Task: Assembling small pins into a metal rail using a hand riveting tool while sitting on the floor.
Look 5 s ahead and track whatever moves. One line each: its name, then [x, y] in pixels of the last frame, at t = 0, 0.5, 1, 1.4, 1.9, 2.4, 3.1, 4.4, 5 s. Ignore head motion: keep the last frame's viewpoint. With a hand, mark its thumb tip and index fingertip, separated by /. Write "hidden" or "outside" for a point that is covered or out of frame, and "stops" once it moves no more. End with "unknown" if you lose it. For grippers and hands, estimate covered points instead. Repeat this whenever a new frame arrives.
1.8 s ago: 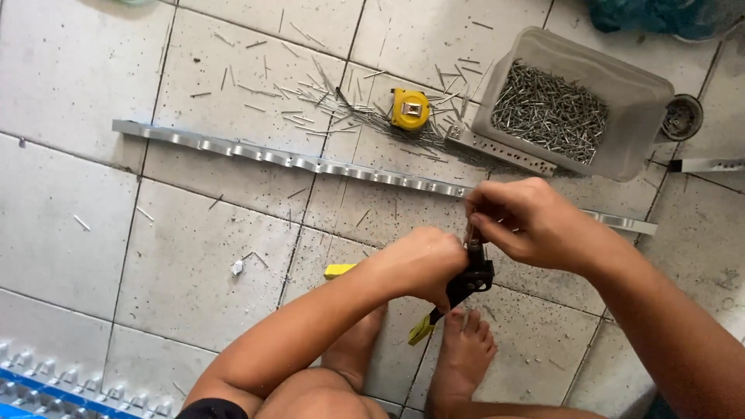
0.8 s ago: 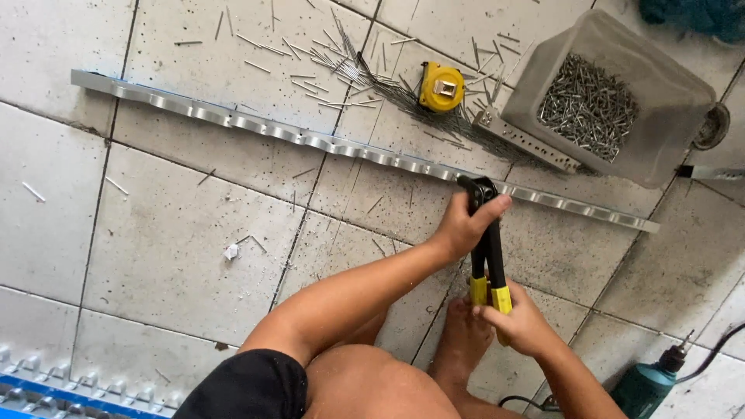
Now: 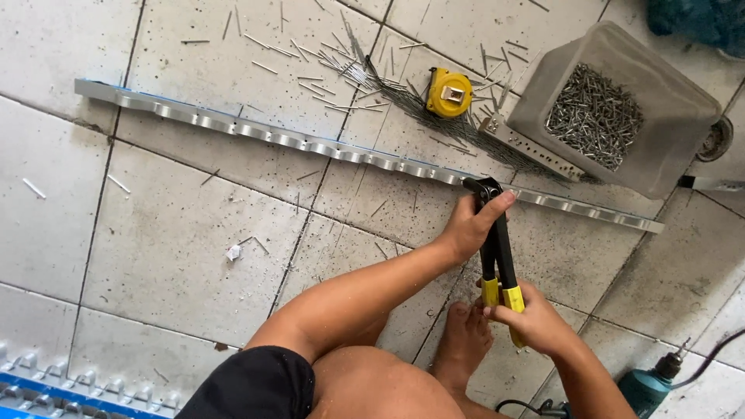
black hand riveter with yellow grips: [495, 241] [498, 238] [501, 235] [499, 235] [501, 247] [490, 246] [472, 271] [488, 261] [544, 205]
long wavy metal rail with blue strip: [375, 158] [375, 158] [375, 158] [375, 158] [375, 158] [375, 158] [375, 158] [375, 158] [432, 161]
left hand: [509, 198]/[499, 220] [507, 192]/[510, 218] [498, 195]/[499, 213] [495, 194]/[493, 217] [495, 200]/[501, 219] [490, 212]/[499, 226] [468, 296]/[466, 257] [462, 280]/[467, 246] [519, 187]/[501, 144]
right hand: [492, 313]/[489, 298] [491, 299]/[496, 298] [506, 310]/[502, 274] [516, 313]/[502, 288] [490, 320]/[497, 317] [476, 294]/[484, 294] [598, 104]/[599, 85] [534, 221]/[525, 199] [517, 281]/[518, 242]

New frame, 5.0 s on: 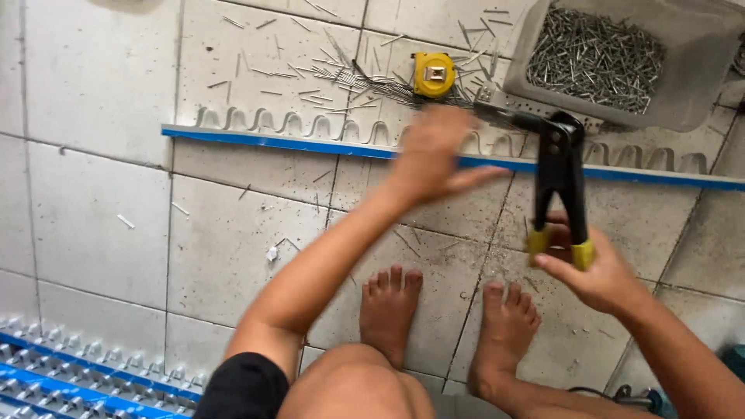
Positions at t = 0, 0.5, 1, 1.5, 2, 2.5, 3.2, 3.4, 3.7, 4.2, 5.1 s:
black hand riveter with yellow grips: [560, 180] [544, 210] [544, 207] [511, 206] [502, 199] [496, 206] [502, 225] [502, 218] [514, 224] [450, 221] [465, 228]
long wavy metal rail with blue strip: [454, 156] [436, 177] [436, 154] [431, 154] [443, 151] stops
small silver rivet: hidden hidden [497, 154] [466, 154] hidden hidden hidden hidden hidden hidden hidden
left hand: [506, 168]/[483, 128] [426, 173]/[438, 139] [444, 147]/[448, 142] [449, 143]/[451, 149] [474, 167]/[511, 174] [467, 154]/[500, 181] [468, 162]/[500, 192] [476, 164]/[509, 196] [521, 197]/[516, 201] [453, 252]/[449, 202] [457, 256]/[448, 222]
right hand: [540, 267]/[540, 224] [545, 276]/[545, 256] [565, 251]/[546, 248] [532, 239]/[518, 238] [502, 249]/[522, 247] [496, 259]/[507, 253] [499, 289]/[513, 268] [494, 274]/[505, 261] [521, 282]/[529, 278] [566, 78]/[557, 67] [577, 59]/[575, 48]

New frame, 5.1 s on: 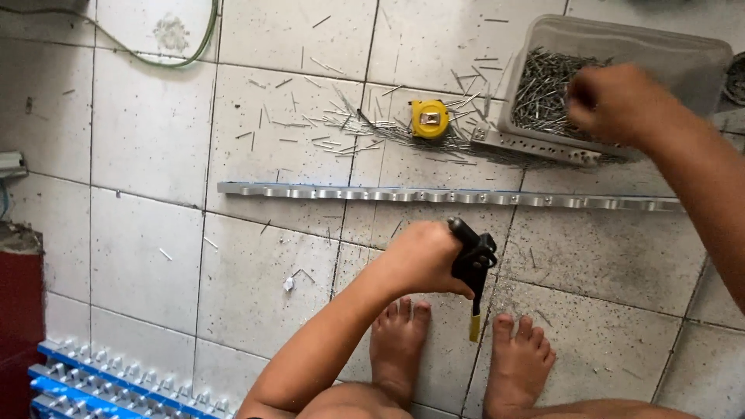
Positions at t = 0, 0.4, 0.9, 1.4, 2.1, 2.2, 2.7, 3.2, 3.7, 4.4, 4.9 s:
black hand riveter with yellow grips: [474, 265] [474, 268] [459, 230] [493, 246] [497, 244] [498, 238] [505, 239] [507, 230] [502, 240] [510, 244] [503, 217]
small silver rivet: hidden [464, 213] [405, 190] hidden hidden hidden hidden hidden hidden hidden hidden
left hand: [466, 292]/[458, 260] [450, 289]/[454, 260] [486, 232]/[472, 234] [488, 212]/[494, 223] [479, 209]/[498, 221] [482, 209]/[495, 216] [489, 196]/[507, 217] [488, 179]/[509, 207] [471, 202]/[503, 225] [482, 200]/[510, 221] [508, 239]/[497, 207]
right hand: [579, 111]/[577, 102] [473, 220]/[470, 219] [511, 300]/[472, 234] [505, 306]/[505, 288] [505, 298]/[526, 296] [511, 294]/[532, 287] [507, 293]/[534, 280] [508, 296]/[534, 259] [532, 318]/[538, 297] [514, 299]/[526, 298] [579, 290]/[597, 311]

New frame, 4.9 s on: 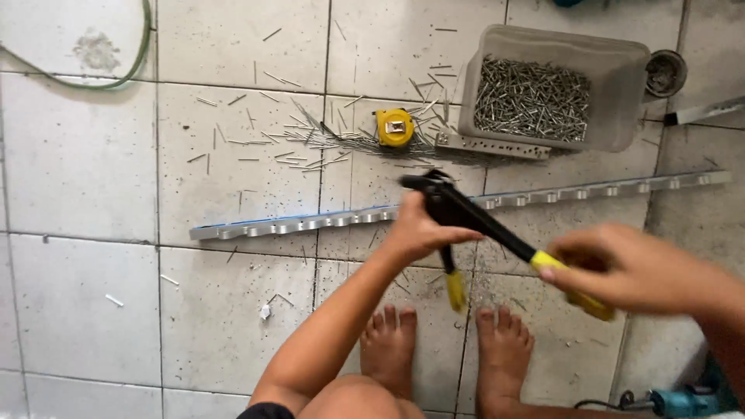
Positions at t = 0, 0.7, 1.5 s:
black hand riveter with yellow grips: [468, 218] [451, 271] [457, 247]
left hand: [476, 238]/[462, 208] [440, 279]/[432, 265] [448, 255]/[439, 244]
right hand: [542, 277]/[559, 295] [481, 118]/[476, 109] [456, 214]/[450, 207]

